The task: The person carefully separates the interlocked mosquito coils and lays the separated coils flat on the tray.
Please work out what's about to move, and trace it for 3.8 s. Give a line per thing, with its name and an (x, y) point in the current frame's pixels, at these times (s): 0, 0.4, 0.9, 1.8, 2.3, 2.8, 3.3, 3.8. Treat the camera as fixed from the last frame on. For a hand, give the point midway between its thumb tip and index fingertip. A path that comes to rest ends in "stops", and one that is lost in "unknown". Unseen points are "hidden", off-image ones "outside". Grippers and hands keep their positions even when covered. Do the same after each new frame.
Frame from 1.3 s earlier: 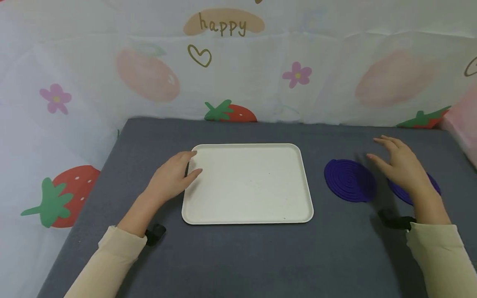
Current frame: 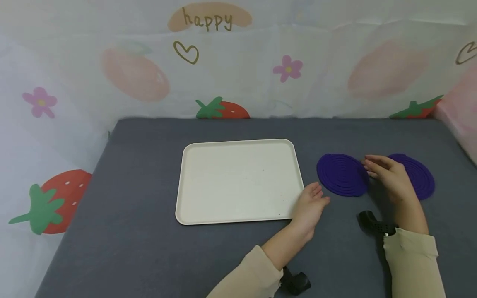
purple spiral mosquito coil: (343, 175) (346, 179) (352, 174) (345, 168) (323, 169) (289, 166) (261, 163) (255, 167)
purple spiral mosquito coil: (343, 175) (346, 179) (352, 174) (345, 168) (323, 169) (289, 166) (261, 163) (255, 167)
left hand: (316, 187) (318, 187) (318, 185) (315, 178) (309, 175) (276, 171) (250, 166) (245, 167)
right hand: (353, 158) (348, 164) (357, 161) (353, 155) (333, 156) (294, 162) (264, 161) (257, 165)

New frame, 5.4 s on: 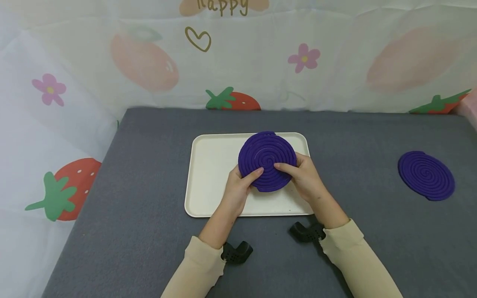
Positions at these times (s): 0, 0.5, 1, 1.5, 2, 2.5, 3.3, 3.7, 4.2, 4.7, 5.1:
purple spiral mosquito coil: (268, 161) (267, 163) (268, 162) (275, 158) (278, 157) (279, 158) (280, 159) (280, 160) (277, 161) stops
purple spiral mosquito coil: (268, 161) (267, 163) (268, 162) (275, 158) (278, 157) (279, 158) (280, 159) (280, 160) (277, 161) stops
right hand: (269, 159) (268, 163) (271, 160) (279, 156) (282, 154) (282, 154) (282, 155) (281, 155) (280, 152) stops

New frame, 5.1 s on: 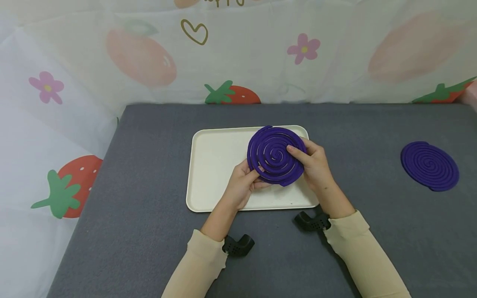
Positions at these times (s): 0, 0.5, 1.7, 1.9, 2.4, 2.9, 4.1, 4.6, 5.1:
purple spiral mosquito coil: (277, 156) (277, 156) (264, 146) (264, 146) (267, 152) (269, 160) (261, 150) stops
purple spiral mosquito coil: (277, 156) (277, 156) (266, 145) (265, 145) (270, 151) (272, 159) (264, 149) stops
left hand: (261, 160) (262, 161) (254, 156) (253, 156) (254, 161) (257, 163) (252, 157) stops

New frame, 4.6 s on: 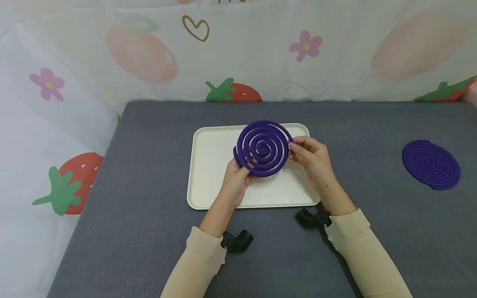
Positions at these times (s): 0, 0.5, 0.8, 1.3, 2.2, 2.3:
purple spiral mosquito coil: (262, 149) (261, 149) (258, 149) (254, 147) (241, 141) (235, 141)
purple spiral mosquito coil: (265, 147) (266, 147) (270, 145) (271, 144) (283, 134) (284, 133)
left hand: (253, 156) (252, 154) (248, 152) (245, 151) (238, 148) (232, 147)

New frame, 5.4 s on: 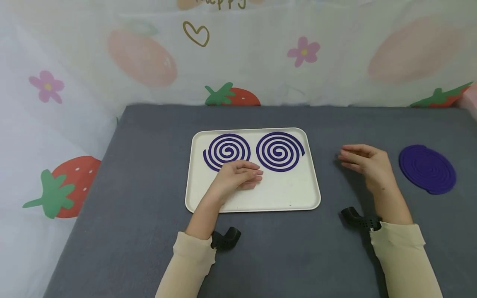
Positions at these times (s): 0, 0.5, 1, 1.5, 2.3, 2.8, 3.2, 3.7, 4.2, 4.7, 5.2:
purple interlocked mosquito coil pair: (427, 170) (427, 170) (427, 170) (427, 170) (429, 167) (408, 164) (393, 161) (347, 168) (315, 181) (289, 176) (278, 172)
left hand: (255, 170) (307, 181) (360, 183) (383, 171) (382, 166) (372, 169) (359, 171) (325, 171) (297, 181) (276, 176) (266, 173)
right hand: (331, 150) (391, 159) (434, 166) (442, 172) unknown

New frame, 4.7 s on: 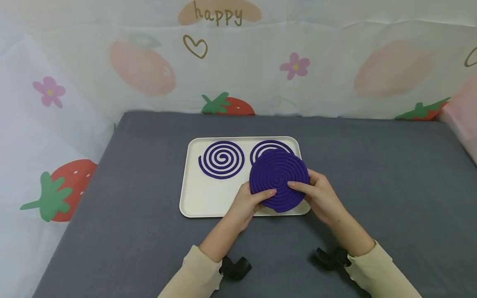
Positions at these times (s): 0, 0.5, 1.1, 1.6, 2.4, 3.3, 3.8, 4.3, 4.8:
purple interlocked mosquito coil pair: (279, 180) (269, 178) (271, 178) (268, 179) (268, 179) (268, 181) (271, 182) (271, 183) (274, 182)
left hand: (269, 182) (259, 178) (260, 179) (258, 179) (257, 177) (258, 178) (260, 179) (262, 181) (263, 183)
right hand: (282, 176) (272, 173) (272, 174) (270, 174) (270, 174) (269, 177) (272, 176) (273, 176) (276, 174)

